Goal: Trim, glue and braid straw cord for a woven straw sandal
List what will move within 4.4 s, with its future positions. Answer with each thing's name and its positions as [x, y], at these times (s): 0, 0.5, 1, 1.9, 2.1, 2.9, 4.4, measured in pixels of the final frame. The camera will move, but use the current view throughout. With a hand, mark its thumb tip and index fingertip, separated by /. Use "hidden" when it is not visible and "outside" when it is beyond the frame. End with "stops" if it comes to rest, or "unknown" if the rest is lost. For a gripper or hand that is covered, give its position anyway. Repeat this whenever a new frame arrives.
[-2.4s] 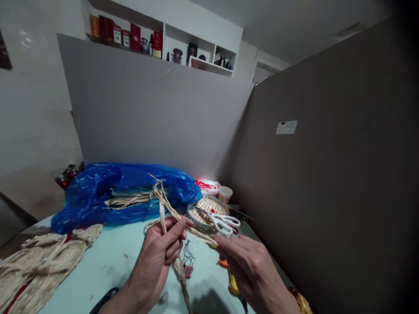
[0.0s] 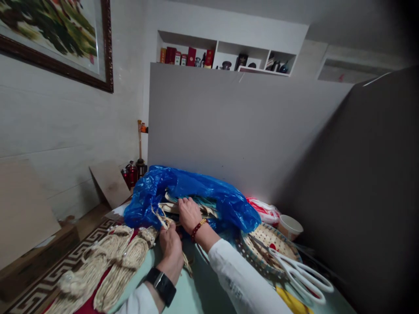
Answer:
thin straw strip bunch: [171, 229] [170, 229] [168, 224] hidden hidden [170, 204] [190, 215]
wide pale corn husk: hidden [176, 209] [172, 208] [210, 194] [230, 233] outside outside
right hand: [176, 211]/[178, 203] [178, 214]/[181, 206] [179, 216]/[182, 209] [210, 179]/[203, 186] [225, 220]/[227, 225] outside outside

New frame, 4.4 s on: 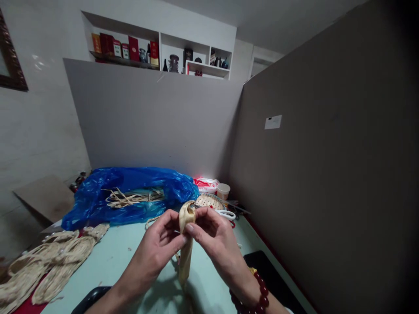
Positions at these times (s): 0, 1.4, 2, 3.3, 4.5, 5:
wide pale corn husk: [186, 237] [181, 252] [173, 272] [188, 260] [185, 243] [189, 242]
left hand: [193, 231]/[188, 229] [181, 232]/[171, 236] [174, 223]/[171, 235] [187, 237]/[186, 245] [182, 232]/[183, 239] [180, 234]/[182, 237]
right hand: [186, 224]/[189, 223] [181, 239]/[191, 248] [177, 227]/[186, 243] [185, 229]/[185, 236] [180, 228]/[178, 229] [182, 230]/[179, 231]

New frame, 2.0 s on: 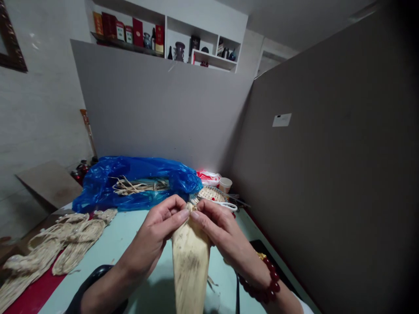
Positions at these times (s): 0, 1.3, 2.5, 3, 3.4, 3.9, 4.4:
wide pale corn husk: [191, 249] [202, 241] [196, 228] [199, 226] [204, 218] [256, 202] [196, 223]
narrow corn husk strips: hidden hidden hidden hidden hidden [124, 188] [177, 213]
left hand: [191, 208]/[187, 219] [200, 222]/[199, 228] [193, 217]/[193, 224] [190, 219]/[192, 223] [182, 198]/[181, 206] [125, 174]/[121, 177] [196, 209]/[191, 215]
right hand: [194, 211]/[200, 226] [198, 214]/[197, 221] [191, 214]/[189, 215] [193, 215]/[190, 217] [200, 210]/[199, 219] [255, 181]/[254, 184] [194, 214]/[199, 210]

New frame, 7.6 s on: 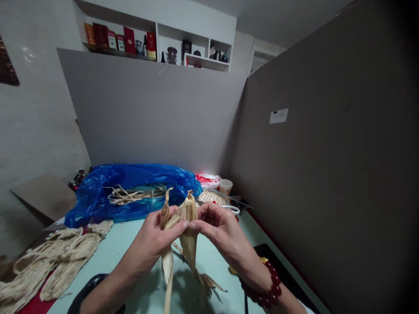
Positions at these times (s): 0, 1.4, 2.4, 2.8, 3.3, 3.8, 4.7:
wide pale corn husk: [189, 234] hidden [261, 204] [227, 202] [200, 239] outside outside
narrow corn husk strips: [167, 240] [148, 210] [148, 193] [143, 194] stops
left hand: [194, 220]/[190, 224] [157, 191]/[160, 192] [156, 191]/[155, 184] [157, 193]/[156, 186] [183, 215]/[189, 228] [183, 247]/[192, 262] [183, 303]/outside

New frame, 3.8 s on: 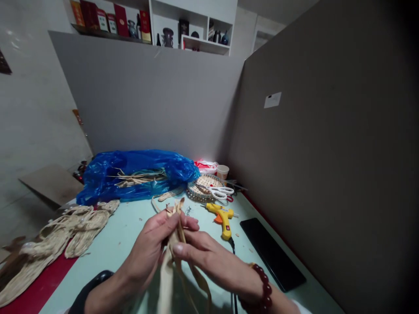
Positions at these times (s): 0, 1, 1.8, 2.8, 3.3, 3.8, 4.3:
wide pale corn husk: [172, 253] [168, 269] [164, 274] [167, 247] [177, 234] [179, 218] [206, 218]
left hand: [181, 210]/[189, 222] [182, 254]/[180, 268] [182, 252]/[175, 271] [165, 252]/[156, 271] [163, 247]/[154, 268] [144, 223]/[148, 234] [176, 227]/[169, 247]
right hand: [177, 243]/[173, 249] [180, 254]/[182, 261] [183, 260]/[183, 259] [201, 219]/[200, 223] [210, 208]/[210, 213] [217, 206]/[218, 212] [232, 227]/[217, 199]

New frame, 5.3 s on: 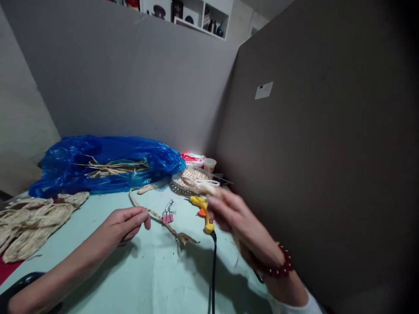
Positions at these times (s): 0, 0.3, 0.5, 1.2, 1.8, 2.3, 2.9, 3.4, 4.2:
wide pale corn husk: [219, 201] [234, 183] [238, 177] [179, 220] [170, 231] [175, 230] [177, 227] [177, 228] [171, 232]
long spare corn husk strips: [244, 251] [278, 224] [276, 218] [246, 213] stops
braided straw cord: [153, 214] [153, 214] [153, 214] [152, 206] [156, 205] [164, 200] [166, 200] stops
left hand: [152, 211]/[148, 231] [162, 224]/[163, 225] [167, 231]/[174, 223] [161, 232]/[164, 236] [166, 241]/[164, 238] [169, 236]/[166, 240] [169, 241]/[172, 240] [171, 243]/[173, 238] [172, 235]/[167, 238]
right hand: [210, 196]/[210, 208] [235, 186]/[232, 188] [242, 183]/[237, 177] [179, 229]/[181, 238] [164, 250]/[167, 248] [165, 245]/[168, 250] [173, 236]/[181, 243] [171, 243]/[178, 247] [178, 236]/[178, 248]

